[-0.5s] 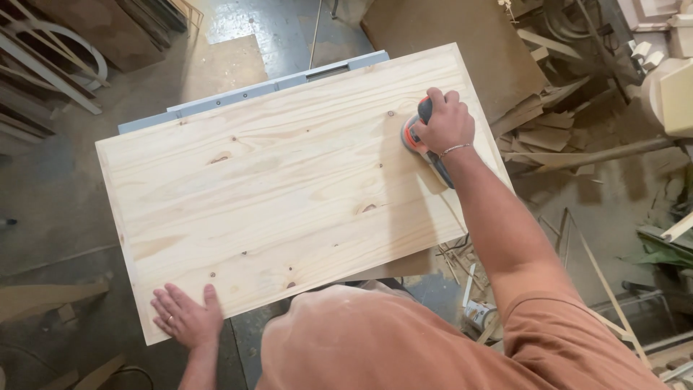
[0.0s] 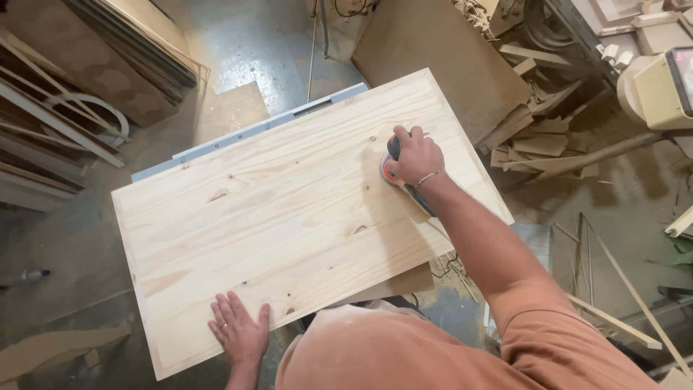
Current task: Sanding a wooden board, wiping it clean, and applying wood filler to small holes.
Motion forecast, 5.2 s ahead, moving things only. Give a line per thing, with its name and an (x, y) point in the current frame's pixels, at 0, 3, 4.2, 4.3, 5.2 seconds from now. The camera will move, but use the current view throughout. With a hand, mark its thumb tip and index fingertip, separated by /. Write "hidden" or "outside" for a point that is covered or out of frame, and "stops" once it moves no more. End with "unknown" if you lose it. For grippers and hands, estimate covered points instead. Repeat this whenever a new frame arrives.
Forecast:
orange and gray orbital sander: (398, 170) outside outside outside outside
left hand: (263, 304)/(226, 292) outside outside outside outside
right hand: (397, 162)/(398, 136) outside outside outside outside

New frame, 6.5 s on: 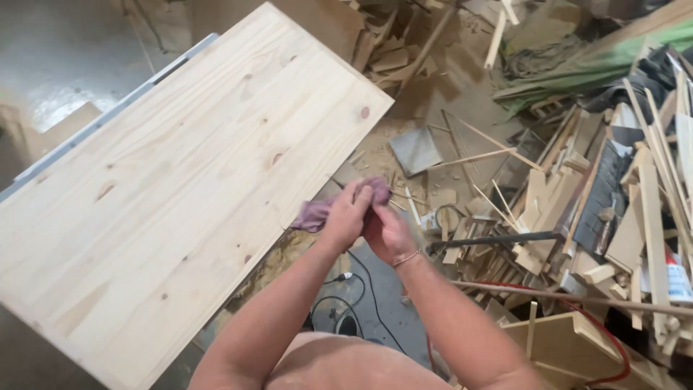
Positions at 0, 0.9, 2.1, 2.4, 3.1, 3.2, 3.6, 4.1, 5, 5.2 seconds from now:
purple cloth rag: (344, 206) (270, 342) (206, 208) (42, 312) (2, 318) outside outside (175, 61) (101, 208) (261, 115)
left hand: (373, 191)/(372, 187) (246, 318)/(256, 298) (140, 378)/(147, 386) (135, 376)/(143, 370) (132, 374)/(147, 386) (135, 376)/(153, 384) (133, 384)/(155, 387) (133, 380)/(158, 384) (119, 387)/(135, 387) (114, 383)/(137, 380)
right hand: (378, 191)/(358, 195) (247, 345)/(232, 301) (181, 214)/(192, 191) (61, 326)/(20, 349) (16, 353)/(12, 353) outside (1, 213)/outside (165, 39)/(178, 36) (110, 222)/(99, 217) (259, 114)/(258, 108)

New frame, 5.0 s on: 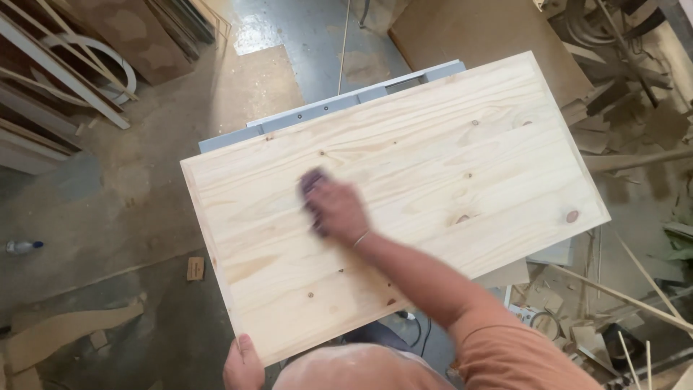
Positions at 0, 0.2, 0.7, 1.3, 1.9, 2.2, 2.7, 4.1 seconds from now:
purple cloth rag: (317, 197) (477, 172) (265, 349) (294, 359) (508, 255) (442, 262) (607, 183) (538, 59)
left hand: (242, 336)/(246, 336) (242, 333)/(250, 333) (240, 323)/(256, 333) (230, 329)/(248, 339) (236, 300)/(232, 306) (328, 265)/(308, 245) (370, 240)/(350, 211) (364, 246)/(342, 220)
right hand: (317, 212)/(312, 204) (474, 169)/(475, 163) (284, 360)/(265, 352) (297, 375)/(278, 370) (504, 233)/(510, 223) (419, 269)/(415, 254) (595, 168)/(572, 181) (501, 58)/(502, 53)

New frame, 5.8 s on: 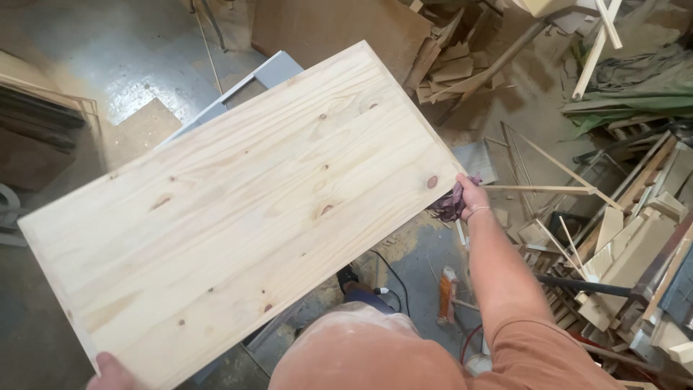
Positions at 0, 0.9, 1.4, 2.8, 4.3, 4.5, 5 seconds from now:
light pine wooden board: (249, 206) (261, 197) (237, 208) (229, 242) stops
purple cloth rag: (455, 200) (410, 256) (402, 271) (270, 267) (308, 67) (234, 115) (265, 275)
left hand: (108, 344)/(117, 369) (120, 366)/(140, 379) (135, 339)/(159, 351) outside (209, 322)/(165, 320) (209, 324)/(164, 320) (206, 318)/(164, 317)
right hand: (456, 175)/(457, 182) (415, 220)/(415, 247) (401, 236)/(403, 256) (246, 297)/(242, 295) (289, 61)/(294, 65) (208, 120)/(211, 124) (268, 311)/(253, 310)

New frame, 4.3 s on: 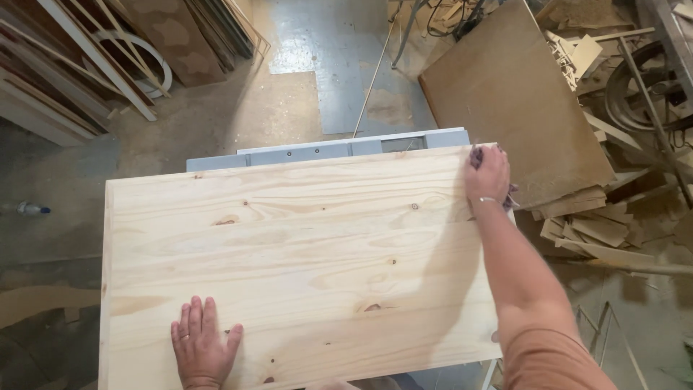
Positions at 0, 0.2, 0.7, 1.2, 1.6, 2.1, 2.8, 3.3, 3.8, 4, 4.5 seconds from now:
purple cloth rag: (487, 173) (391, 172) (318, 343) (295, 186) (66, 331) (107, 197) (171, 378) (512, 355) outside outside outside
left hand: (239, 328)/(208, 300) (237, 329)/(208, 299) (239, 323)/(210, 296) (228, 341)/(214, 306) (122, 364)/(132, 367) (110, 372)/(131, 376) (127, 356)/(96, 342) (181, 373)/(144, 353) (199, 380)/(162, 362) (213, 366)/(186, 351) outside
right hand: (473, 156)/(474, 161) (366, 162)/(366, 166) (298, 384)/(286, 368) (275, 176)/(284, 167) (33, 384)/(32, 369) (66, 221)/(77, 208) outside outside/(510, 358) outside outside outside

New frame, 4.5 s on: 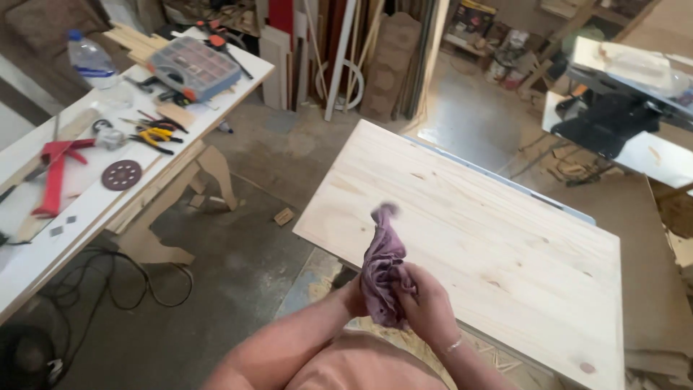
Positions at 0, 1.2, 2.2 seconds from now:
purple cloth rag: (384, 271) (148, 210) hidden
left hand: (385, 251)/(398, 262) (137, 199)/(141, 200) (171, 108)/(172, 114)
right hand: (398, 285)/(394, 271) (215, 217)/(210, 204) (314, 161)/(319, 173)

